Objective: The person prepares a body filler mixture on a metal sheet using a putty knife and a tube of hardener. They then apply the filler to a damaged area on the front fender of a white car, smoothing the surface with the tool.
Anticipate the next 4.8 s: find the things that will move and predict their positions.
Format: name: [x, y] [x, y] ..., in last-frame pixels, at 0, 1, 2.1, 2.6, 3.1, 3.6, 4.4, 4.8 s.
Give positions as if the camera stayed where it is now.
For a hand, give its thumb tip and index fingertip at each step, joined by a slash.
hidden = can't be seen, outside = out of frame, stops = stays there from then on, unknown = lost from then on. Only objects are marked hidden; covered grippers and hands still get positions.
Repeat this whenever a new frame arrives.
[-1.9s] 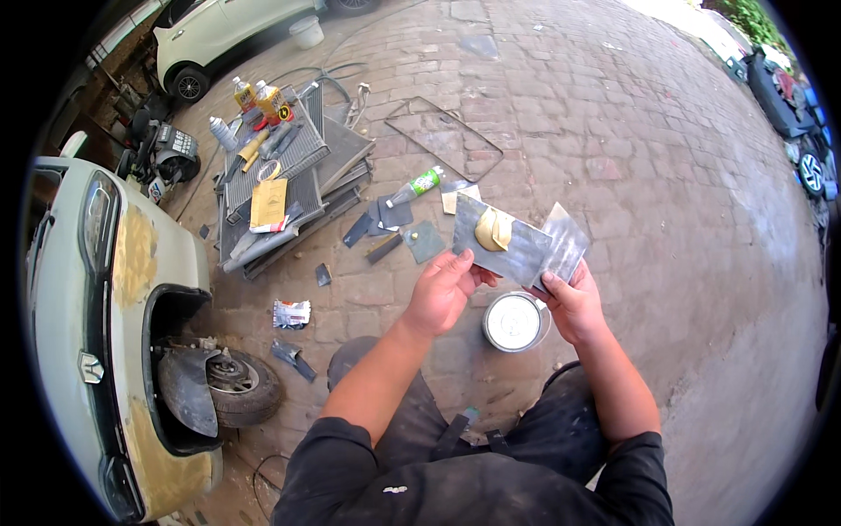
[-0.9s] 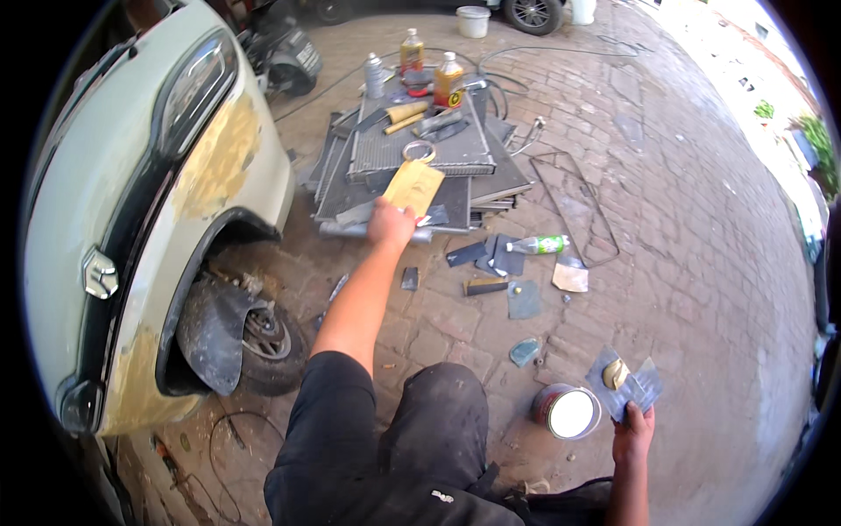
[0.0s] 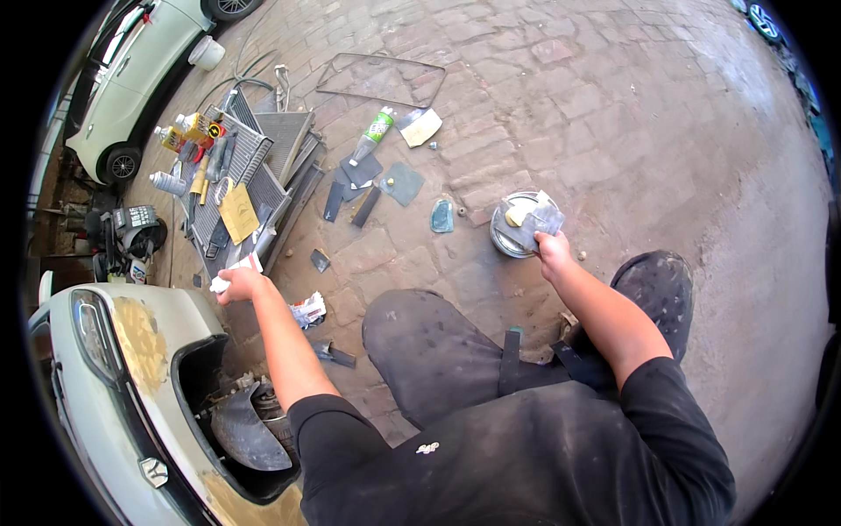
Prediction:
white and red hardener tube: [235, 274] [465, 194] [468, 175] [461, 172] [457, 186] [455, 205] [458, 211] [463, 220]
left hand: [221, 271]/[218, 290] [452, 174]/[452, 169] [465, 187]/[476, 196] [460, 190]/[472, 187] [453, 188]/[462, 192] [446, 182]/[460, 182] [450, 177]/[456, 189] [451, 173]/[459, 174]
right hand: [533, 232]/[537, 225] [466, 216]/[463, 226] [475, 183]/[463, 195] [472, 180]/[456, 181] [470, 176]/[456, 179] [462, 185]/[449, 186] [462, 173]/[449, 180] [459, 172]/[443, 179]

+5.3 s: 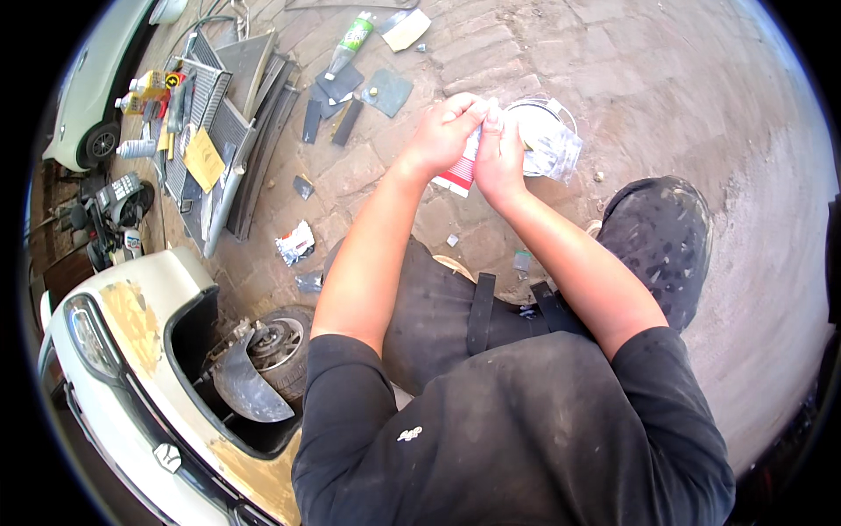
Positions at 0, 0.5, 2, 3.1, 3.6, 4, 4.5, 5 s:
metal mixing sheet: [545, 153] [545, 153] [545, 153] [523, 144] [556, 126] [537, 94] [423, 82] [415, 112]
metal putty spreader: [565, 155] [565, 155] [565, 155] [553, 145] [582, 129] [565, 97] [465, 33] [544, 46]
white and red hardener tube: [465, 158] [484, 168] [491, 149] [438, 88] [301, 82] [205, 172] stops
left hand: [483, 108]/[493, 113] [495, 142]/[495, 148] [492, 139]/[491, 143] [420, 51]/[427, 50] [268, 83]/[266, 82] [247, 143]/[250, 143] [343, 127]/[393, 116] [352, 146]/[382, 102]
right hand: [488, 114]/[485, 120] [502, 145]/[495, 156] [497, 147]/[490, 163] [547, 152]/[578, 155] [575, 138]/[579, 132] [562, 109]/[559, 99] [486, 82]/[481, 53] [563, 68]/[546, 38]

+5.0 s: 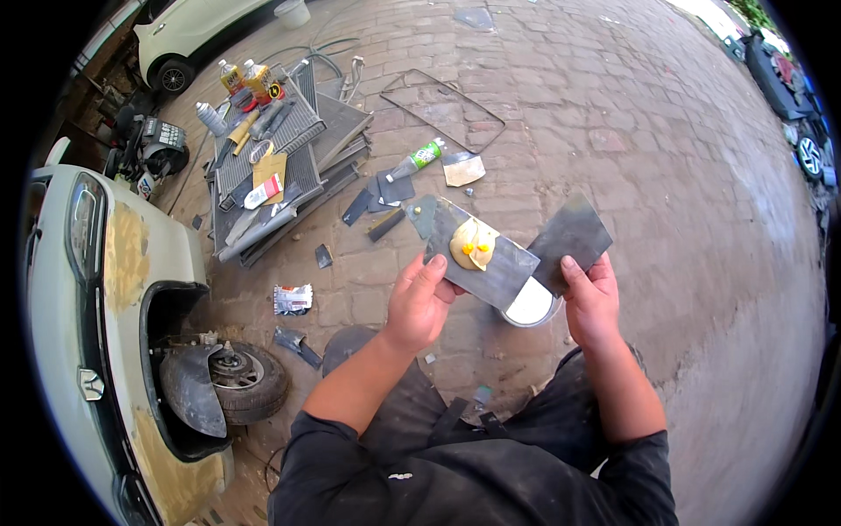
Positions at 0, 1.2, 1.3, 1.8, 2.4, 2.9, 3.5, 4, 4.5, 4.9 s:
metal mixing sheet: [482, 255] [499, 263] [501, 263] [493, 268] [489, 263] [493, 265] [491, 280] [484, 286] [501, 348] [497, 326]
metal putty spreader: [569, 245] [572, 290] [560, 294] [515, 304] [512, 297] [517, 293] [519, 291] [520, 300] [532, 377] [562, 324]
left hand: [435, 258]/[461, 238] [460, 271]/[483, 263] [462, 274]/[485, 266] [467, 285]/[483, 286] [466, 277]/[484, 274] [469, 283]/[482, 283] [475, 301]/[481, 290] [467, 311]/[474, 302] [468, 318]/[507, 314] [451, 297]/[496, 278]
right hand: [573, 255]/[569, 233] [571, 299]/[575, 278] [564, 306]/[564, 283] [532, 333]/[518, 301] [532, 319]/[519, 289] [534, 315]/[524, 285] [539, 319]/[533, 285] [541, 331]/[534, 298] [540, 380]/[530, 381] [576, 327]/[571, 314]

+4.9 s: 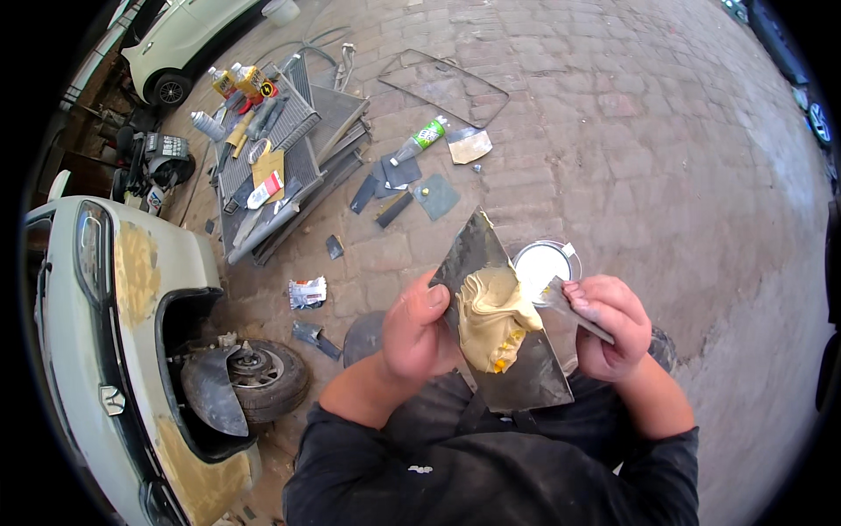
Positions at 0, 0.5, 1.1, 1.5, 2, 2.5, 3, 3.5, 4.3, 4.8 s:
metal mixing sheet: [499, 316] [587, 352] [548, 290] [516, 241] [521, 274] [552, 291] [546, 289] [542, 277] [530, 328] [535, 328]
metal putty spreader: [572, 310] [611, 279] [595, 275] [572, 256] [564, 260] [579, 252] [595, 231] [617, 225] [604, 366] hidden
left hand: [438, 290]/[491, 265] [554, 320]/[586, 323] [497, 271]/[541, 258] [471, 269]/[492, 230] [527, 315]/[527, 262] [548, 329]/[550, 274] [525, 307]/[539, 271] [492, 263]/[525, 251] [506, 304]/[542, 282] [496, 307]/[531, 284]
right hand: [587, 313]/[579, 300] [591, 288]/[580, 290] [595, 273]/[570, 268] [584, 250]/[573, 231] [575, 252]/[565, 233] [587, 244]/[574, 224] [612, 229]/[597, 207] [610, 259]/[631, 200] [574, 324]/[541, 284] [533, 311]/[526, 270]

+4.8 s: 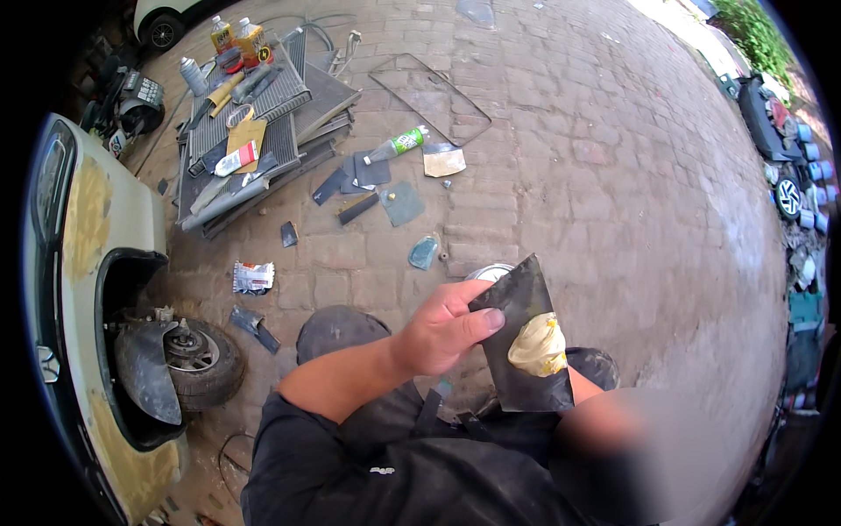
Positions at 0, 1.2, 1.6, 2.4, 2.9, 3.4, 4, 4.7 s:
metal mixing sheet: [526, 338] [545, 399] [547, 388] [485, 252] [474, 250] [473, 251] [478, 254] [481, 271]
metal putty spreader: hidden [578, 296] [558, 295] [510, 299] [505, 286] [505, 283] [503, 282] [517, 278]
left hand: [494, 315]/[524, 299] [539, 372]/[553, 384] [534, 360]/[550, 366] [456, 261]/[474, 267] [443, 262]/[461, 260] [445, 265]/[460, 265] [454, 274]/[461, 278] [455, 287]/[463, 282]
right hand: [505, 325]/[502, 288] [581, 268]/[558, 285] [569, 273]/[544, 287] [527, 327]/[519, 294] [518, 319]/[510, 284] [514, 313]/[507, 281] [519, 309]/[516, 278] [526, 308]/[525, 279]

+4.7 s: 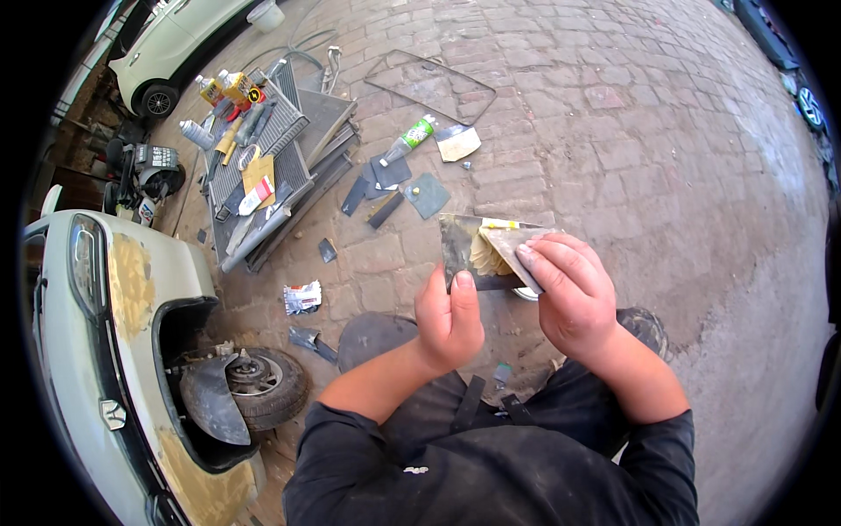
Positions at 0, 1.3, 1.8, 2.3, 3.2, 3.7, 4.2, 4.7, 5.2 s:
metal mixing sheet: [486, 251] [486, 286] [493, 312] [488, 252] [535, 268] [541, 270] [540, 309] [517, 271] [527, 278]
metal putty spreader: [520, 252] [528, 328] [542, 291] [551, 246] [561, 235] [620, 223] [614, 319] [574, 201] [589, 212]
left hand: [460, 274]/[471, 266] [443, 272]/[477, 255] [436, 276]/[482, 255] [463, 286]/[471, 262] [531, 296]/[531, 291] [504, 263]/[531, 247] [507, 295]/[533, 259] [473, 255]/[507, 238] [481, 255]/[512, 250]
right hand: [540, 283]/[525, 253] [528, 356]/[524, 336] [548, 304]/[548, 289] [564, 246]/[553, 227] [577, 229]/[564, 215] [594, 264]/[627, 200] [536, 312]/[519, 290] [591, 219]/[580, 187] [608, 222]/[597, 195]

